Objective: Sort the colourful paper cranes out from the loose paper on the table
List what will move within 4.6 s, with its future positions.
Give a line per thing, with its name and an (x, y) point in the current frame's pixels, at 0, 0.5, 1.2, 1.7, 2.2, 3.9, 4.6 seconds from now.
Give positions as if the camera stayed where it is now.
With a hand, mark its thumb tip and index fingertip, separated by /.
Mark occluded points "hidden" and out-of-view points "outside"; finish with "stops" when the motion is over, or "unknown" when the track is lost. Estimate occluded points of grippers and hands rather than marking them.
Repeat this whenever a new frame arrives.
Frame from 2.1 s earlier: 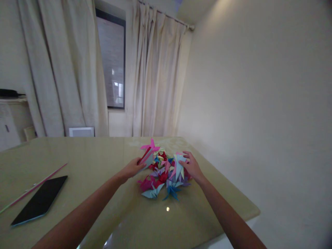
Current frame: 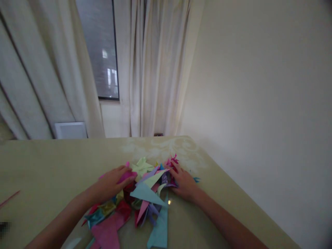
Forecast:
pile of colourful origami: (140, 194) (138, 198) (145, 187) (130, 197) (131, 203) (133, 187) (116, 191)
magenta four-armed paper pinwheel: (127, 178) (103, 179) (108, 179) (89, 236) (99, 237) (153, 191) (131, 192)
red folded paper triangle: hidden (116, 201) (116, 201) (116, 201) (116, 201) (116, 201) (151, 200)
pink folded paper triangle: (108, 232) (108, 232) (108, 232) (108, 232) (148, 243) (107, 226) (107, 226)
pink folded paper triangle: hidden hidden (159, 237) (159, 237) (159, 237) (159, 237) outside
lavender folded paper triangle: hidden (120, 175) (120, 175) (120, 175) (120, 175) (158, 200) (127, 177)
light blue folded paper triangle: (146, 194) (146, 194) (146, 194) hidden hidden (123, 178) hidden
left hand: (133, 178)/(134, 173) outside/(155, 216) (131, 162)/(127, 155) (139, 246)/(144, 197) (137, 170)/(137, 155) (125, 176)/(124, 166) outside/(132, 210)
right hand: (167, 189)/(165, 167) (152, 177)/(142, 159) (171, 183)/(175, 163) (136, 182)/(132, 169) (154, 238)/(151, 198) (158, 214)/(157, 180) (123, 189)/(126, 166)

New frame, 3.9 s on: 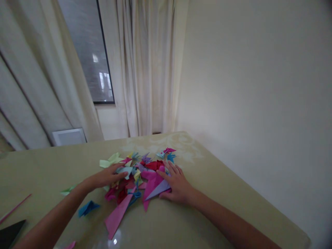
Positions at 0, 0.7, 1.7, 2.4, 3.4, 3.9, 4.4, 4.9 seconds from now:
pile of colourful origami: (135, 177) (121, 182) (124, 176) (135, 176) (132, 185) (134, 189) (131, 177) (131, 186)
magenta four-armed paper pinwheel: (154, 181) (135, 185) (127, 162) (140, 168) (123, 169) (136, 170) (128, 149) (129, 149)
red folded paper triangle: (155, 166) (153, 189) (156, 170) hidden hidden hidden hidden hidden
pink folded paper triangle: (118, 216) (125, 233) (151, 181) (151, 181) (151, 181) (151, 181) (148, 176) (139, 191)
lavender folded paper triangle: (159, 189) (130, 172) (152, 163) (151, 172) (141, 172) (145, 169) (147, 147) (143, 151)
light blue folded paper triangle: (126, 172) hidden hidden hidden (106, 190) stops
left hand: (128, 171)/(126, 163) (141, 239)/(137, 197) (115, 160)/(108, 156) (145, 177)/(143, 159) (124, 176)/(120, 164) (133, 176)/(137, 170) (133, 153)/(131, 155) unknown
right hand: (161, 200)/(157, 171) (127, 182)/(127, 163) (163, 147)/(164, 143) (144, 163)/(143, 152) (145, 188)/(140, 159) (146, 178)/(141, 163) (146, 155)/(148, 147) (149, 149)/(147, 148)

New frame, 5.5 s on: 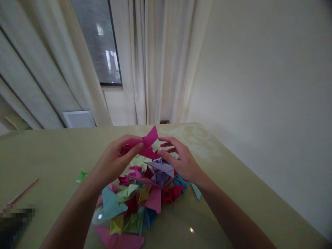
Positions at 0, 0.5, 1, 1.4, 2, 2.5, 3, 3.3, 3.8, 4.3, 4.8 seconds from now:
magenta four-armed paper pinwheel: (144, 145) (154, 147) (157, 147) (157, 148) (152, 152) (153, 154) (151, 154) (151, 154) (151, 155) (151, 154) (129, 146)
left hand: (145, 145)/(146, 143) (147, 141)/(152, 140) (143, 140)/(146, 132) (152, 150)/(156, 142) (154, 152)/(158, 145) (156, 155)/(159, 152) (155, 153)/(157, 148) (153, 157)/(158, 153) (154, 158)/(156, 159) (153, 159)/(156, 159) (130, 143)/(129, 141)
right hand: (159, 151)/(158, 141) (161, 150)/(160, 147) (163, 147)/(165, 140) (163, 147)/(161, 147) (160, 154)/(161, 148) (161, 155)/(160, 146) (160, 157)/(158, 150) (160, 157)/(158, 151) (160, 159)/(158, 152) (162, 159)/(157, 153) (171, 148)/(169, 137)

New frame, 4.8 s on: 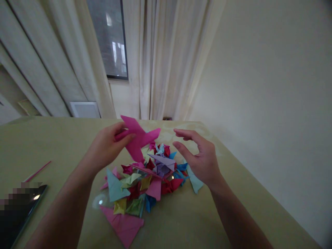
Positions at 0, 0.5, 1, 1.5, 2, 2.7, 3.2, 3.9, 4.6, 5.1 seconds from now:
pile of colourful origami: (147, 181) (147, 181) (142, 181) (127, 177) stops
magenta four-armed paper pinwheel: (137, 137) (109, 154) (82, 172) stops
light blue folded paper triangle: (195, 181) (191, 176) (193, 177) (195, 179) (193, 180) (195, 170) (195, 177) (196, 179) (195, 178) (204, 176)
red folded paper triangle: hidden hidden hidden (172, 165) (166, 162) (166, 164) (163, 167) (160, 163) (183, 168) (194, 189)
pink folded paper triangle: (124, 226) (124, 226) (135, 230) hidden hidden (144, 213) stops
lavender folded paper triangle: (164, 161) (164, 161) (145, 159) (136, 164) stops
light blue folded paper triangle: (116, 188) (116, 188) (113, 190) (89, 208) stops
right hand: (175, 143)/(174, 132) (178, 176)/(182, 154) (152, 158)/(152, 144) (185, 150)/(181, 146) (188, 174)/(187, 167) (193, 171)/(191, 168) (191, 171)/(191, 168) (190, 171)/(190, 170) (191, 171)/(190, 169) (199, 170)/(198, 165)

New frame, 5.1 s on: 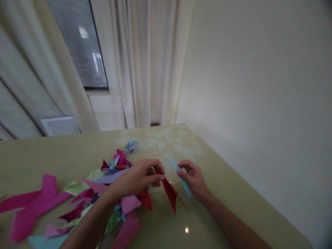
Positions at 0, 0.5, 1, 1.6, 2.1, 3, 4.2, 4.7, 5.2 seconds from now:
light blue folded paper triangle: (181, 177) (179, 218) outside outside outside hidden (142, 239) (148, 237) (154, 234)
red folded paper triangle: (171, 193) (180, 220) outside (153, 227) (159, 214) (168, 196) (149, 219) (171, 190) (159, 210)
pink folded paper triangle: (128, 231) (128, 231) (128, 231) (128, 231) (128, 231) (135, 212) (156, 203) hidden hidden
pink folded paper triangle: (130, 204) (130, 204) (130, 204) (130, 204) (130, 204) (130, 204) (130, 204) (127, 199) (104, 217)
left hand: (164, 177)/(163, 176) (164, 199)/(162, 199) (135, 247)/(136, 233) outside/(131, 233) outside/(122, 226) (120, 232)/(119, 241) (135, 246)/(138, 236) (126, 209)/(129, 202) (97, 218)/(97, 201)
right hand: (178, 171)/(179, 167) (167, 204)/(165, 196) (147, 248)/(147, 236) outside/(144, 225) (158, 242)/(158, 224) (174, 206)/(175, 197) (145, 240)/(148, 203) (176, 196)/(177, 191) (164, 213)/(166, 205)

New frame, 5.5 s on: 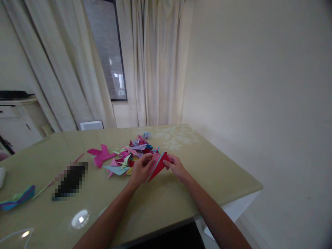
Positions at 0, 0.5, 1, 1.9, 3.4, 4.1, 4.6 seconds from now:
light blue folded paper triangle: (158, 163) (157, 159) (157, 153) hidden hidden hidden hidden
red folded paper triangle: (161, 165) (160, 163) (157, 164) (159, 165) (167, 160) (171, 166) (173, 163)
pink folded paper triangle: (154, 163) (167, 159) (160, 162) hidden hidden hidden hidden
left hand: (155, 159)/(155, 156) (158, 160)/(161, 158) (156, 170)/(158, 163) (159, 170)/(159, 172) (142, 159)/(142, 156) (144, 169)/(151, 167) (143, 162)/(146, 156)
right hand: (162, 160)/(163, 161) (162, 160)/(161, 155) (156, 170)/(158, 151) (159, 164)/(159, 164) (169, 156)/(171, 158) (173, 161)/(174, 165) (174, 157)/(175, 160)

